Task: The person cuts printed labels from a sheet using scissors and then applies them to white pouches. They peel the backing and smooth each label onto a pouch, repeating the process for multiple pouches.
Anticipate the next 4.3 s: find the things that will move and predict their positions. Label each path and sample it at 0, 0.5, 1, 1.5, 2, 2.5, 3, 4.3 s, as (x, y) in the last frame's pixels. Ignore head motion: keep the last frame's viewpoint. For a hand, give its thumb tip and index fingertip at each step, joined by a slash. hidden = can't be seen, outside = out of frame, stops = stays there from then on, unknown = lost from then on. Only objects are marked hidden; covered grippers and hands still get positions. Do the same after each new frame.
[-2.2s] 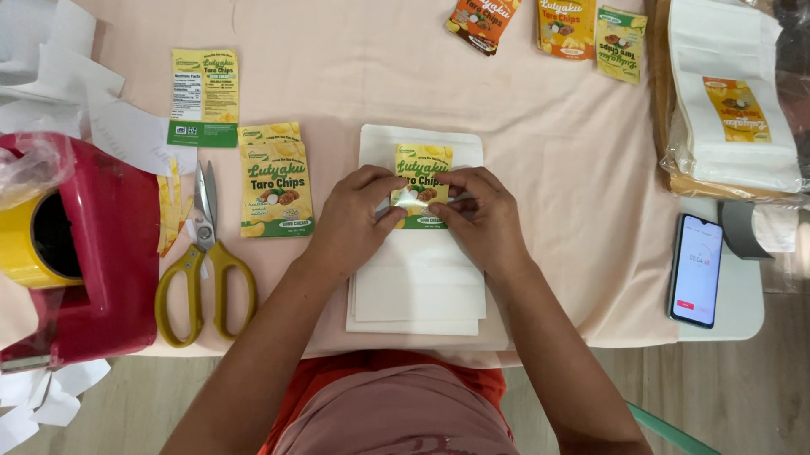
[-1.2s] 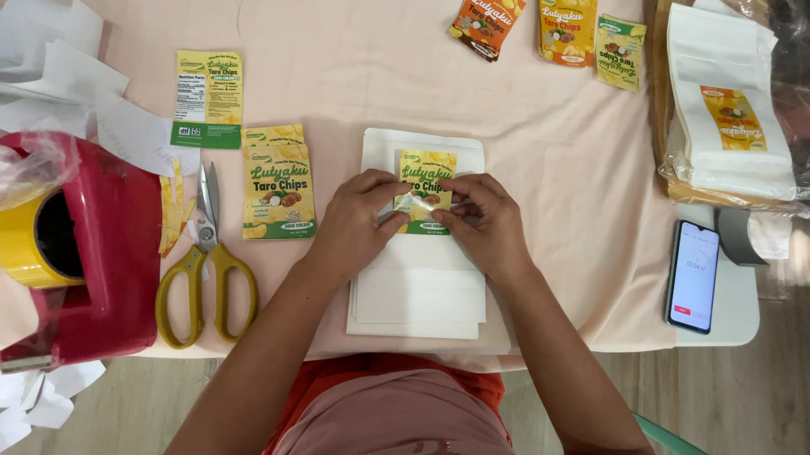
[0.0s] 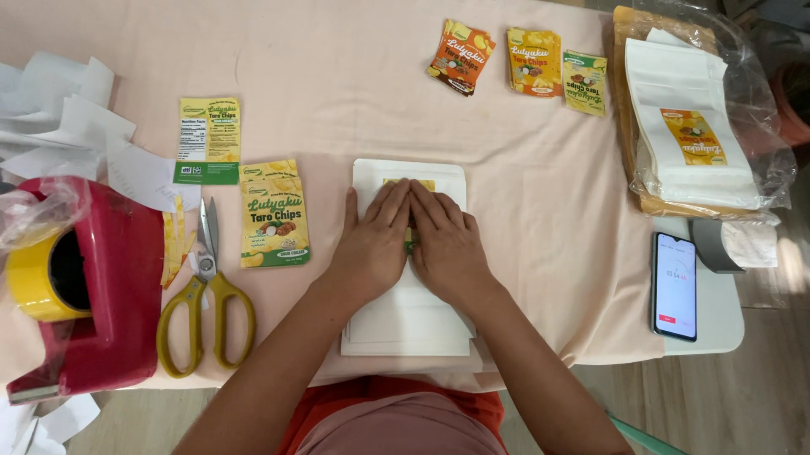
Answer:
yellow-green Taro Chips label: (409, 212) (409, 214) (400, 198) (403, 215) (411, 220) (401, 220) (472, 180) (545, 187)
white pouch: (410, 250) (410, 250) (410, 250) (410, 250) (410, 250) (409, 252) (460, 212) (548, 214)
left hand: (397, 240)/(406, 197) (381, 242)/(387, 205) (395, 215)/(395, 214) (153, 454)/(191, 416) unknown
right hand: (424, 244)/(410, 196) (440, 211)/(429, 181) (404, 185)/(383, 183) (374, 249)/(376, 195) (433, 276)/(476, 220) (452, 271)/(482, 230) (519, 251)/(523, 232) (587, 221)/(599, 195)

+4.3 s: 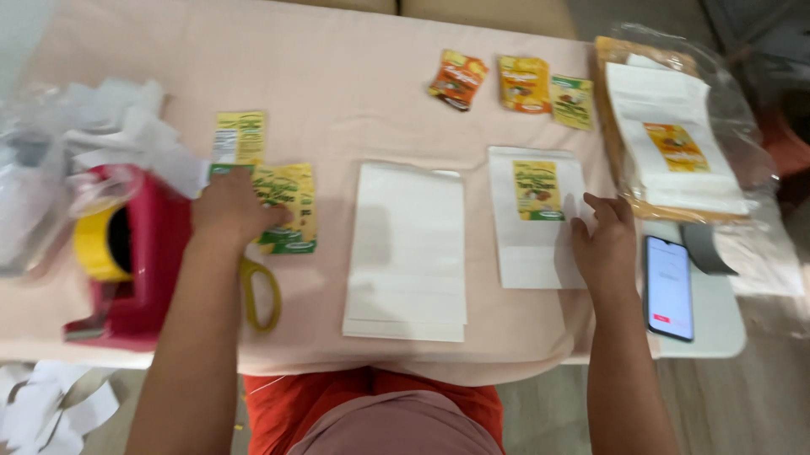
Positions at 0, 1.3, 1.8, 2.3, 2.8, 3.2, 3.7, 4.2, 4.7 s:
yellow-green Taro Chips label: (281, 206) (409, 297) (421, 318) (422, 306) (422, 306) (426, 311) (429, 314) stops
left hand: (289, 213)/(244, 180) (370, 273)/(378, 263) (385, 290)/(387, 282) (387, 290)/(387, 286) (378, 289)/(382, 293) (385, 298)/(389, 302) stops
right hand: (576, 221)/(586, 196) (387, 265)/(395, 254) (393, 284)/(410, 273) (400, 286)/(416, 271) (404, 284)/(416, 274) (405, 293)/(421, 270) (405, 294)/(417, 266) stops

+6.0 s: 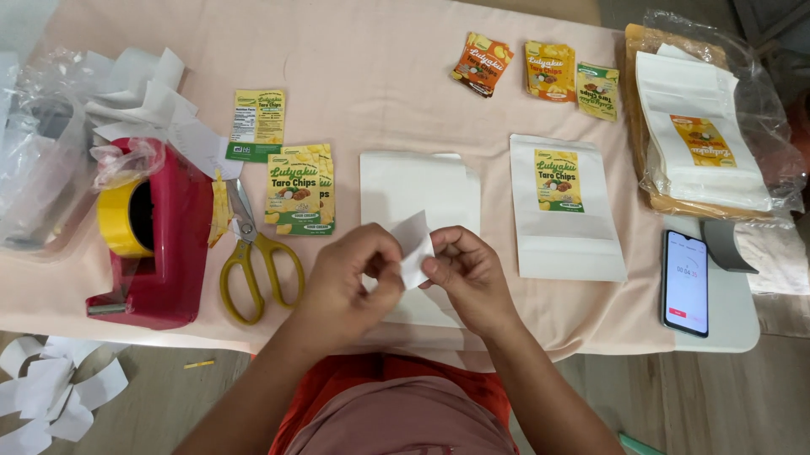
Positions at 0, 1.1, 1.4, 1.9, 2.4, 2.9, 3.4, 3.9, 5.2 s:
yellow-green Taro Chips label: (420, 263) (428, 187) (418, 196) (414, 193) stops
white backing paper: (410, 246) (422, 179) hidden hidden hidden hidden hidden hidden hidden
left hand: (396, 268)/(396, 267) (398, 187)/(411, 172) (403, 190)/(406, 188) (390, 209)/(399, 194) (393, 214)/(402, 193) (394, 214)/(402, 194) (394, 215)/(403, 194) (394, 215)/(403, 193) (394, 209)/(402, 186)
right hand: (424, 262)/(426, 245) (445, 207)/(458, 165) (429, 193)/(439, 202) (428, 207)/(438, 189) (422, 213)/(426, 193) (423, 214)/(425, 193) (423, 214)/(425, 194) (424, 215)/(426, 193) (428, 210)/(428, 189)

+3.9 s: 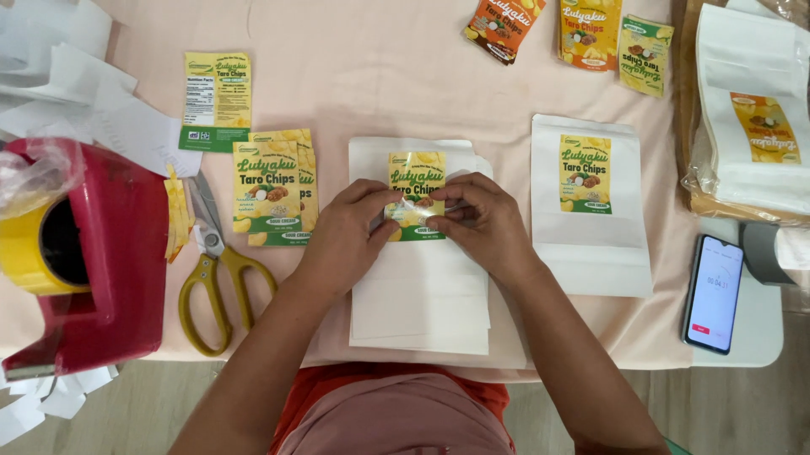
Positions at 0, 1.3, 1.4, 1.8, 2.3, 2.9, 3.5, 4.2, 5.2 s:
yellow-green Taro Chips label: (415, 196) (416, 191) (417, 190) (416, 189) (416, 188) (407, 178) (404, 176) (391, 165) (418, 213)
left hand: (392, 221)/(403, 195) (392, 216)/(402, 188) (392, 215)/(402, 188) (391, 212)/(401, 186) (393, 215)/(402, 188) (385, 206)/(390, 179) (385, 207)/(389, 178) (373, 201)/(374, 171) (397, 234)/(402, 213)
right hand: (428, 223)/(432, 197) (433, 216)/(433, 191) (433, 213)/(434, 190) (434, 212)/(435, 191) (430, 274)/(431, 240) (424, 278)/(429, 237) (444, 279)/(452, 239) (474, 242)/(500, 196) (439, 239)/(438, 214)

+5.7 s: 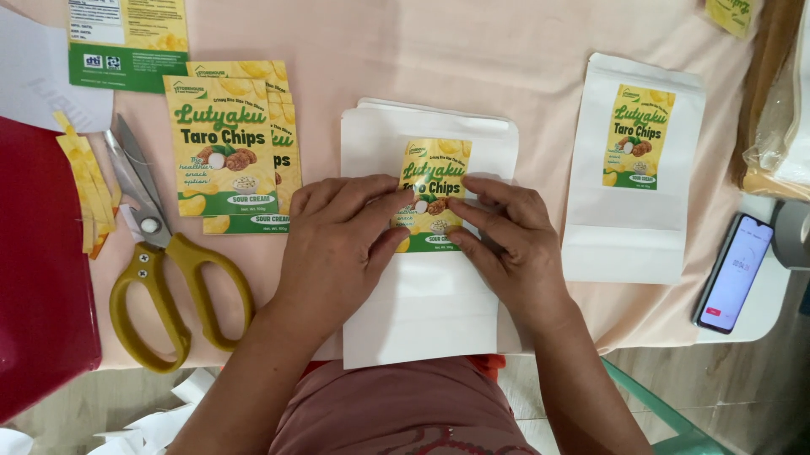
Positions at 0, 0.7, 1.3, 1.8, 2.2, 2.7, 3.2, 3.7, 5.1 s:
yellow-green Taro Chips label: (432, 196) (431, 178) (435, 191) (434, 200) (436, 206) (434, 209) (435, 208) (426, 209) (441, 232)
left hand: (402, 225)/(411, 198) (405, 216)/(411, 189) (407, 224)/(413, 195) (407, 229)/(413, 200) (404, 232)/(414, 199) (403, 237)/(408, 201) (416, 236)/(437, 186) (404, 237)/(415, 182) outside
right hand: (452, 230)/(454, 202) (483, 228)/(487, 201) (455, 229)/(467, 196) (455, 231)/(465, 204) (454, 238)/(464, 207) (456, 241)/(450, 203) (446, 238)/(443, 173) (444, 212)/(461, 156) (442, 255)/(434, 211)

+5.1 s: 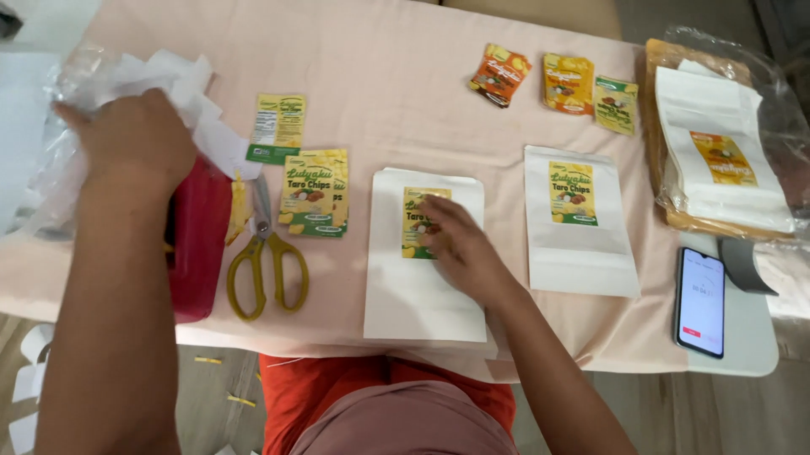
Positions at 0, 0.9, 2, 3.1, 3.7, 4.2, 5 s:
yellow-green Taro Chips label: (427, 222) (431, 218) (571, 193) stops
white pouch: (427, 254) (433, 252) (574, 221) stops
yellow-green Taro Chips label: (308, 190) (308, 190) (306, 193) (442, 249) (480, 274) stops
left hand: (173, 123)/(152, 102) (386, 242)/(379, 215) (323, 205)/(273, 169) (431, 254)/(429, 253) (445, 248)/(452, 247) (449, 247)/(452, 251) (452, 247)/(458, 252)
right hand: (429, 239)/(421, 208) (481, 252)/(502, 207) (407, 262)/(407, 219) (444, 231)/(454, 207) (458, 255)/(462, 246) (457, 257)/(463, 252) (464, 255)/(466, 252)

